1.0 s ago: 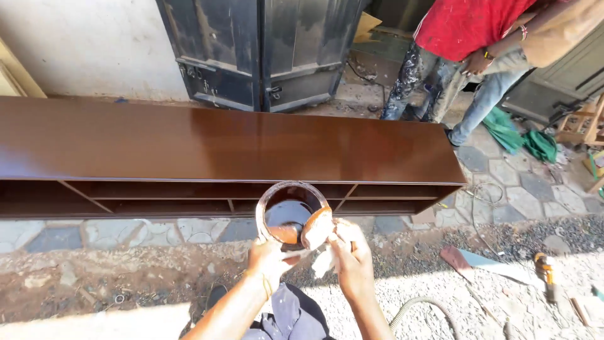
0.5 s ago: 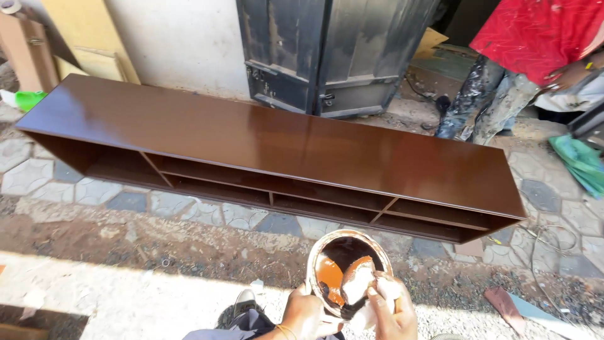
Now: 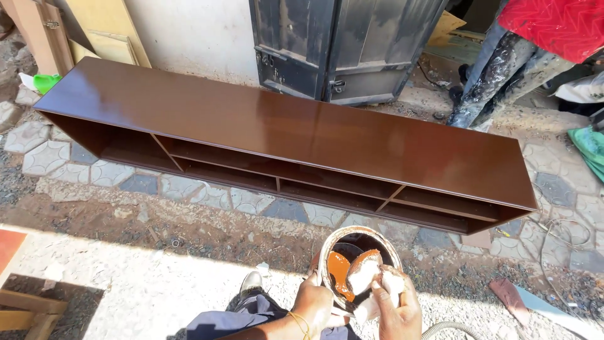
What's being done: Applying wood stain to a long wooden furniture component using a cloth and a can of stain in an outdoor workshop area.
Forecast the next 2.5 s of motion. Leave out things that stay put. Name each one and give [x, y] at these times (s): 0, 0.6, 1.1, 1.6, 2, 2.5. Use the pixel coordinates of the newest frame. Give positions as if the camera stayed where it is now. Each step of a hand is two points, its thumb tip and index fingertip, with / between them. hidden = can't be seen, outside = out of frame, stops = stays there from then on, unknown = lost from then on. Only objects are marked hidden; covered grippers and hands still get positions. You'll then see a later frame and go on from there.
can of brown wood stain: [358, 268] [394, 289] [426, 277] [469, 223] [478, 224] [492, 233]
stain-soaked white cloth: [366, 275] [398, 306] [431, 290] [475, 230] [507, 221] [524, 224]
left hand: [327, 298]/[336, 268] [359, 309]/[372, 289] [395, 292]/[404, 264] [461, 224]/[447, 215] [462, 223]/[454, 219] [477, 230]/[467, 223]
right hand: [375, 283]/[383, 268] [409, 308]/[418, 305] [442, 292]/[446, 285] [486, 231]/[487, 232] [516, 220]/[511, 224] [531, 224]/[526, 223]

